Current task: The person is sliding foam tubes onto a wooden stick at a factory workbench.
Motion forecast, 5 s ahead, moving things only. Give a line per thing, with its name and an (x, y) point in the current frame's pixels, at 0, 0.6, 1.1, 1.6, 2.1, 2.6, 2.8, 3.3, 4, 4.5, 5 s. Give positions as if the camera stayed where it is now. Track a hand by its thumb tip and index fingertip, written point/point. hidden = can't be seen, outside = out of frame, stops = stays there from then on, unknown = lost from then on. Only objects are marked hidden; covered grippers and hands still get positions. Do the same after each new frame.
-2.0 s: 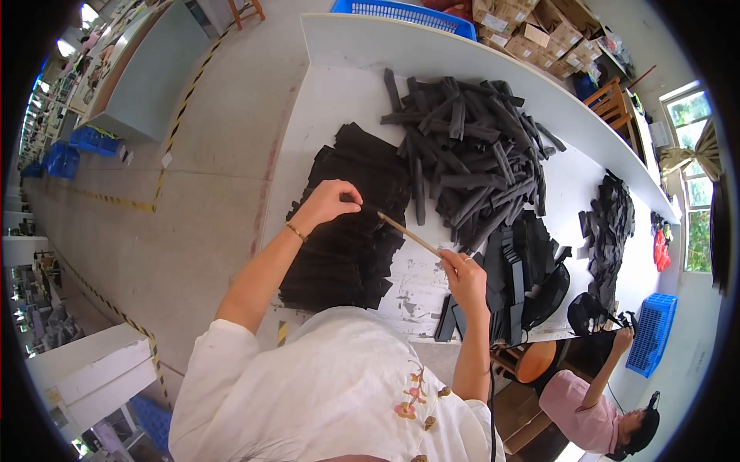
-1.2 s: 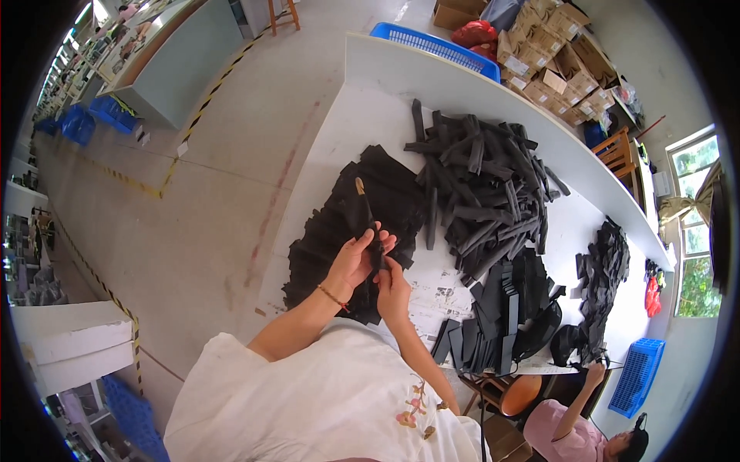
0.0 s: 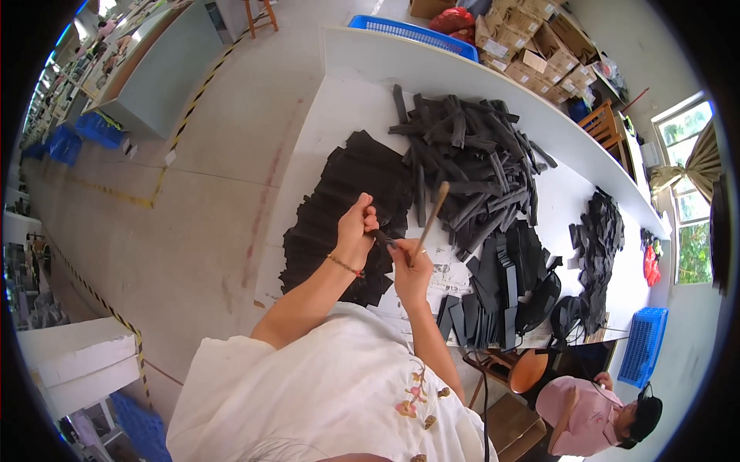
wooden stick: (430, 222) (552, 196) (460, 168) (445, 189) (510, 150) (429, 212) (421, 216) (366, 230) (364, 237) (364, 200) (363, 237)
dark foam tube: (380, 237) (449, 235) (409, 233) (393, 240) (474, 138) (468, 124) stops
dark foam tube: hidden hidden hidden hidden hidden (385, 186) (383, 191) (366, 229) (348, 210) (361, 198) (360, 229)
left hand: (361, 192)/(368, 196) (414, 281)/(409, 296) (407, 214)/(409, 212) (348, 164)/(361, 180) (384, 193)/(385, 186) (380, 185)/(380, 182) (383, 190)/(382, 187) (357, 198)/(365, 190) (337, 181)/(345, 179) (374, 212)/(380, 207) (364, 206)/(370, 207)
right hand: (394, 246)/(397, 245) (494, 197)/(487, 201) (421, 220)/(421, 223) (407, 230)/(404, 232) (498, 171)/(497, 167) (459, 241)/(458, 232) (452, 239)/(449, 231) (377, 255)/(375, 241) (380, 273)/(379, 276) (374, 246)/(371, 247) (370, 268)/(368, 271)

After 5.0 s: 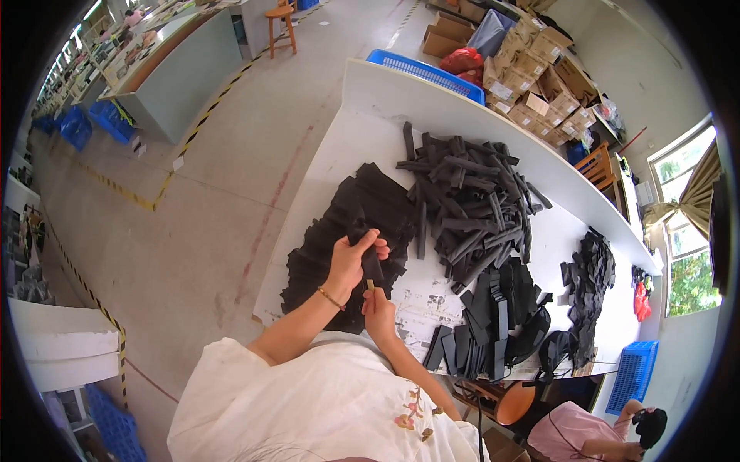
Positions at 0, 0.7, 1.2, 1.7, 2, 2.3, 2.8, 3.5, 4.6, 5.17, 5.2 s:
wooden stick: (367, 263) (379, 284) (373, 303) (425, 228) (440, 235) (444, 236) (441, 229) (425, 229) (423, 228) (427, 239) (427, 237)
dark foam tube: (368, 254) (374, 250) (367, 258) (373, 265) (364, 263) (367, 288) (402, 283) (398, 283) (385, 291) stops
left hand: (373, 233)/(378, 235) (375, 236)/(392, 245) (344, 211)/(356, 216) (343, 213)/(352, 219) (337, 215)/(346, 221) (331, 215)/(340, 222) (404, 268)/(406, 267) (405, 268)/(402, 270) (391, 266)/(394, 258) (382, 244)/(392, 249) (392, 255)/(398, 258)
right hand: (371, 293)/(369, 295) (385, 322)/(382, 330) (393, 325)/(402, 335) (392, 272)/(388, 277) (391, 283)/(405, 268) (399, 288)/(397, 285) (407, 281)/(416, 279) (413, 278)/(415, 280) (400, 278)/(399, 281) (399, 285)/(399, 286) (400, 284)/(399, 285)

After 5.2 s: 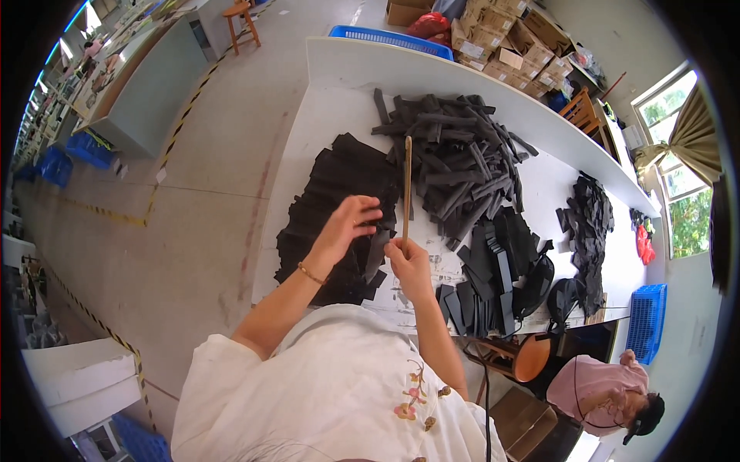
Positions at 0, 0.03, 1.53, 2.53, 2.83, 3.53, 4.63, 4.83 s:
wooden stick: (407, 194) (407, 192) (487, 200) (436, 179) (416, 206) (356, 203) (385, 253) (369, 267)
dark foam tube: (376, 251) (377, 250) (424, 229) (472, 108) hidden hidden hidden hidden
dark foam tube: hidden hidden hidden hidden (364, 178) (356, 205) (366, 218) (345, 227)
left hand: (362, 206)/(372, 210) (373, 216)/(381, 218) (403, 238)/(402, 226) (365, 179)/(365, 173) (365, 171)/(366, 169) (354, 193)/(363, 193) (343, 192)/(361, 199) (330, 184)/(340, 190)
right hand: (386, 245)/(386, 247) (388, 245)/(387, 246) (451, 212)/(451, 221) (454, 207)/(452, 206) (445, 228)/(445, 222) (384, 236)/(382, 222) (402, 289)/(403, 295) (396, 309)/(396, 314)

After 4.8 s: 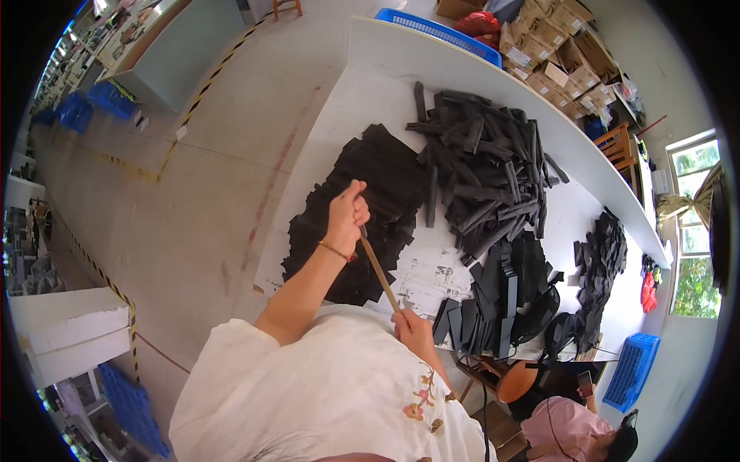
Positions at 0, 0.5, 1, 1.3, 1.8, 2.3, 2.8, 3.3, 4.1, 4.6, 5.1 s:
wooden stick: (379, 271) (424, 200) (538, 215) (530, 203) (473, 185) (454, 186) (526, 152) (442, 212) (377, 198) (382, 251) (398, 271)
dark foam tube: (362, 225) (392, 244) (459, 228) (454, 231) (423, 232) (412, 233) (512, 149) (515, 131) stops
dark foam tube: hidden hidden hidden hidden hidden hidden hidden (399, 180) (375, 198) (376, 226) (392, 234)
left hand: (354, 180)/(363, 187) (380, 191)/(387, 203) (413, 269)/(406, 285) (407, 236)/(412, 231) (425, 234)/(425, 230) (418, 210)/(421, 220) (397, 179)/(398, 172) (401, 174)/(402, 172) (383, 202)/(392, 202) (379, 194)/(383, 200) (389, 213)/(405, 225)
right hand: (399, 318)/(398, 324) (395, 245)/(399, 245) (482, 220)/(477, 229) (477, 220)/(475, 233) (437, 229)/(437, 232) (423, 234)/(423, 235) (516, 183)/(518, 180) (468, 243)/(469, 238) (394, 245)/(395, 237) (390, 289)/(390, 292) (402, 296)/(401, 301)

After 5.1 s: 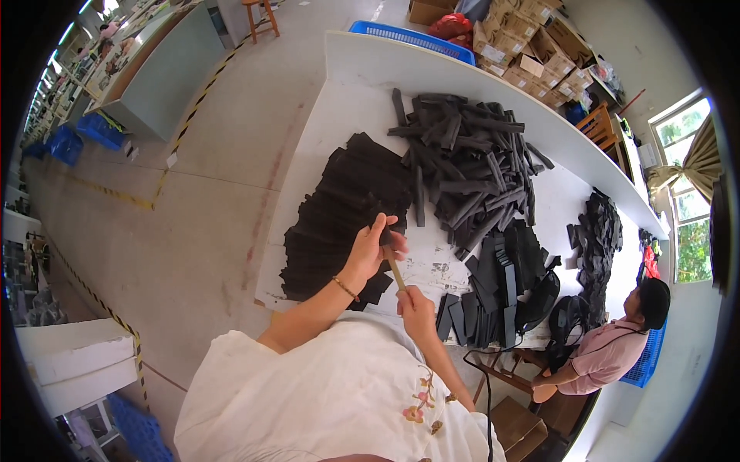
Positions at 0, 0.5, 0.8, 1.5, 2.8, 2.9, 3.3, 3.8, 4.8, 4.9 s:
wooden stick: (394, 269) (386, 252) (403, 223) (531, 160) (447, 167) (417, 201) (405, 240) (396, 236) (363, 230) (361, 234)
dark foam tube: (385, 234) (353, 221) (364, 256) (463, 219) (473, 117) hidden hidden hidden hidden hidden
dark foam tube: hidden hidden hidden hidden hidden hidden (353, 220) (351, 217) (359, 226) (359, 234)
left hand: (379, 213)/(397, 224) (335, 185)/(343, 191) (329, 181)/(339, 192) (387, 281)/(380, 296) (350, 211)/(350, 206) (349, 218)/(350, 213) (354, 218)/(352, 214) (349, 217)/(350, 214) (340, 203)/(324, 185) (345, 213)/(356, 206)
right hand: (401, 294)/(400, 299) (403, 289)/(411, 289) (373, 279)/(376, 281) (487, 197)/(484, 202) (455, 207)/(452, 203) (441, 234)/(441, 229) (438, 262)/(438, 256) (432, 259)/(431, 253) (385, 261)/(382, 249) (375, 264)/(373, 250)

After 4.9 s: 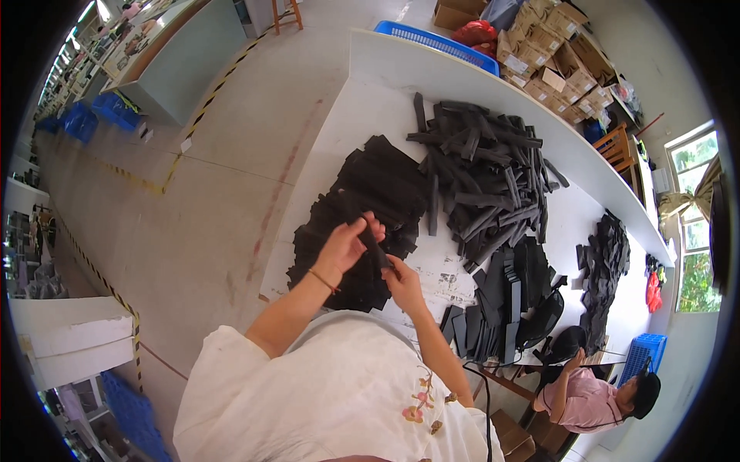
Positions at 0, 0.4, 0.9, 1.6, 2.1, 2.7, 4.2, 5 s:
wooden stick: (372, 240) (375, 250) (381, 310) (396, 207) (523, 221) (526, 177) (432, 247) (375, 235)
dark foam tube: (371, 240) (372, 241) (357, 252) (393, 245) (449, 238) (448, 252) hidden hidden
dark foam tube: hidden hidden hidden hidden hidden hidden (384, 218) (371, 230)
left hand: (359, 219)/(370, 213) (368, 214)/(372, 215) (341, 192)/(342, 203) (382, 202)/(380, 195) (429, 256)/(428, 268) (411, 238)/(411, 232) (382, 216)/(383, 213) (351, 198)/(340, 182)
right hand: (385, 271)/(383, 257) (385, 281)/(384, 281) (419, 346)/(419, 346) (398, 251)/(401, 253) (476, 223)/(473, 228) (487, 211)/(477, 217) (458, 273)/(460, 268) (394, 267)/(397, 260)

